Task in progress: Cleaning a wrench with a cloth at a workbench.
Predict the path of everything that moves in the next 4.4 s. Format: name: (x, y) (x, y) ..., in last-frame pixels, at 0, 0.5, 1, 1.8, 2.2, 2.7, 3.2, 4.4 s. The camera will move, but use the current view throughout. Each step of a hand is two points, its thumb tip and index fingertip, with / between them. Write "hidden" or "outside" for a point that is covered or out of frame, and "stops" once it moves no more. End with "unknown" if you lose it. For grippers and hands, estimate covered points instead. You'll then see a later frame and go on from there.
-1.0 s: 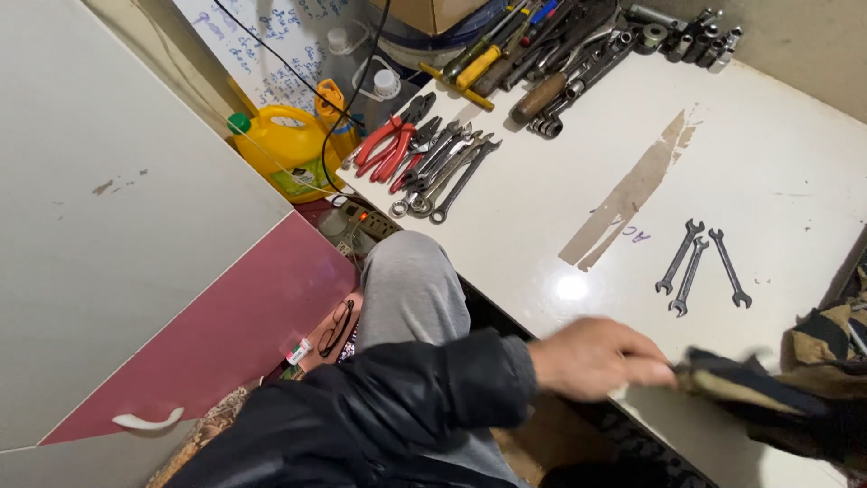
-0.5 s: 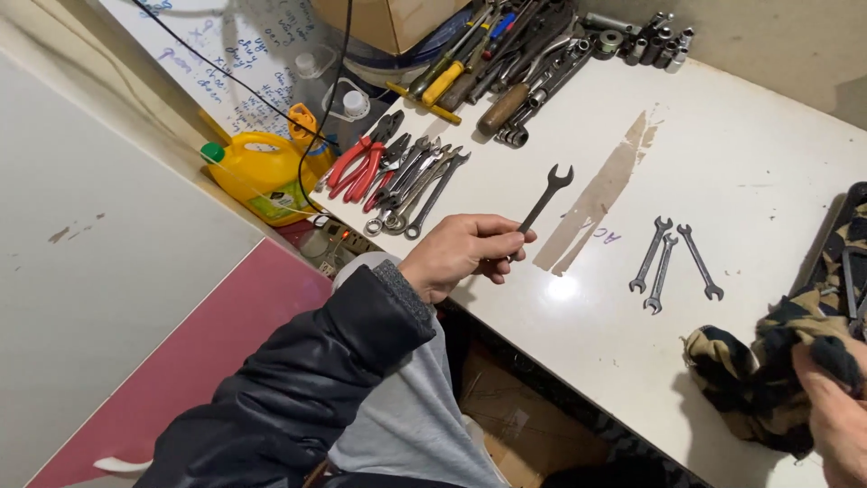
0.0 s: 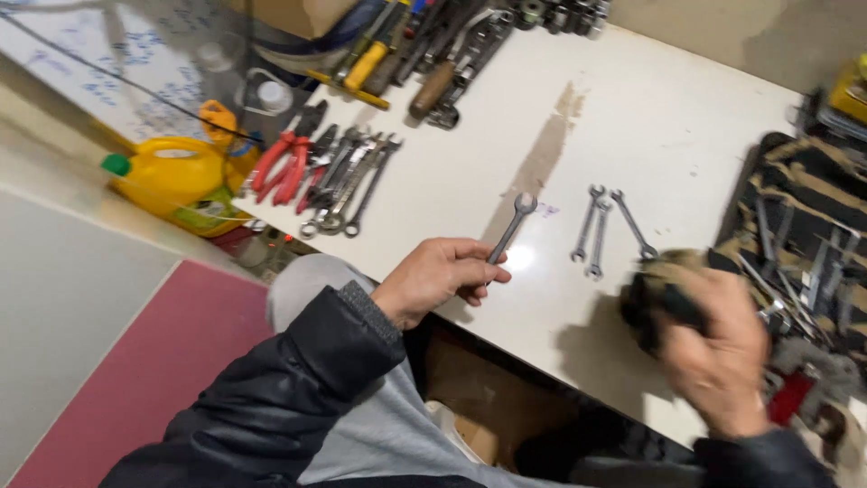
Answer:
open-ended steel wrench: (504, 241) (557, 315) (568, 320) (468, 249) (350, 174) (357, 176) (366, 175) hidden
black and tan camouflage cloth: (664, 301) (593, 302) (589, 322) (627, 340) (608, 342) (604, 341) (603, 344) (629, 328)
left hand: (501, 274)/(510, 269) (552, 330)/(561, 321) (559, 330)/(570, 327) (456, 260)/(458, 270) (352, 188)/(352, 193) (358, 188)/(349, 193) (368, 200)/(350, 197) (349, 170)/(331, 187)
right hand: (670, 314)/(661, 275) (594, 319)/(581, 290) (591, 333)/(576, 313) (645, 304)/(657, 287) (622, 324)/(624, 307) (612, 333)/(618, 309) (615, 332)/(616, 305) (640, 346)/(649, 295)

